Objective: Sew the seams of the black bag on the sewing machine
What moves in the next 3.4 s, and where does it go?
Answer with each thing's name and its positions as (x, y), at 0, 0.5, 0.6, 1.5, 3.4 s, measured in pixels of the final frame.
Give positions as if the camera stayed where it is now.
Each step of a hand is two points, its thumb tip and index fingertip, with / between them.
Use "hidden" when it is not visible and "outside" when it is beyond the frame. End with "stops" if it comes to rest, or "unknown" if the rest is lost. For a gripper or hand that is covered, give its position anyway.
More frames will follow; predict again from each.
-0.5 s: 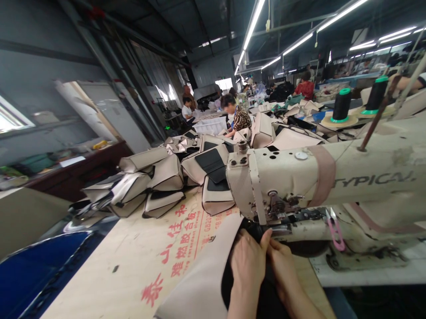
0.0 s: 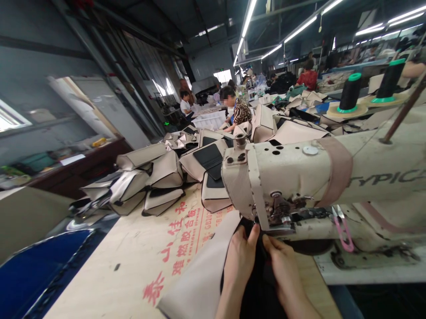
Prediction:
right hand: (262, 237)/(256, 236) (263, 239)/(259, 238) (263, 238)/(259, 238) (263, 236)/(259, 237) (339, 265)/(332, 256)

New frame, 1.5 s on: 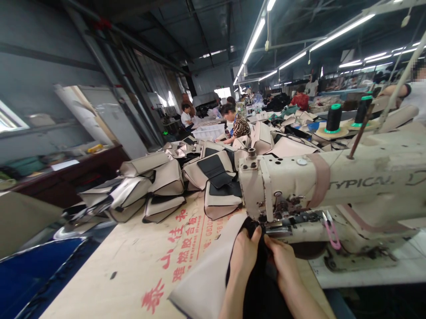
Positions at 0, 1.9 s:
right hand: (265, 235)/(261, 237) (329, 257)/(324, 252)

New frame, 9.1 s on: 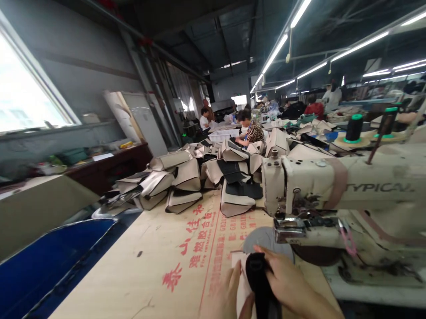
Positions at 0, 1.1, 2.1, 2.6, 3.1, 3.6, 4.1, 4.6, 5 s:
black and beige bag: (256, 288) (273, 268) (273, 268) (273, 269) (275, 270) (272, 271) (260, 247) (246, 244) (247, 252)
right hand: (268, 265)/(255, 247) (282, 258)/(273, 256) (282, 254)/(274, 246) (282, 257)/(274, 255) (282, 252)/(274, 250) (280, 245)/(277, 252) (278, 231)/(270, 234) unknown

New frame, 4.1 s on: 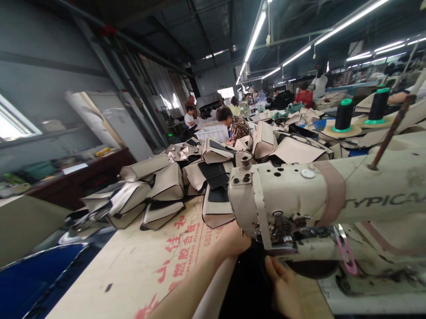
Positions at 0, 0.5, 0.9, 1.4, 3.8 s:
black and beige bag: (243, 285) (223, 288) (226, 295) (226, 287) (227, 299)

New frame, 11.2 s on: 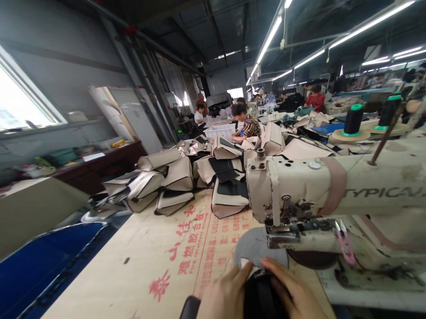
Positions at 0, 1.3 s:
black and beige bag: (260, 296) (254, 287)
left hand: (240, 291)/(254, 267) (251, 262)/(263, 259)
right hand: (277, 280)/(263, 262) (271, 260)/(265, 249)

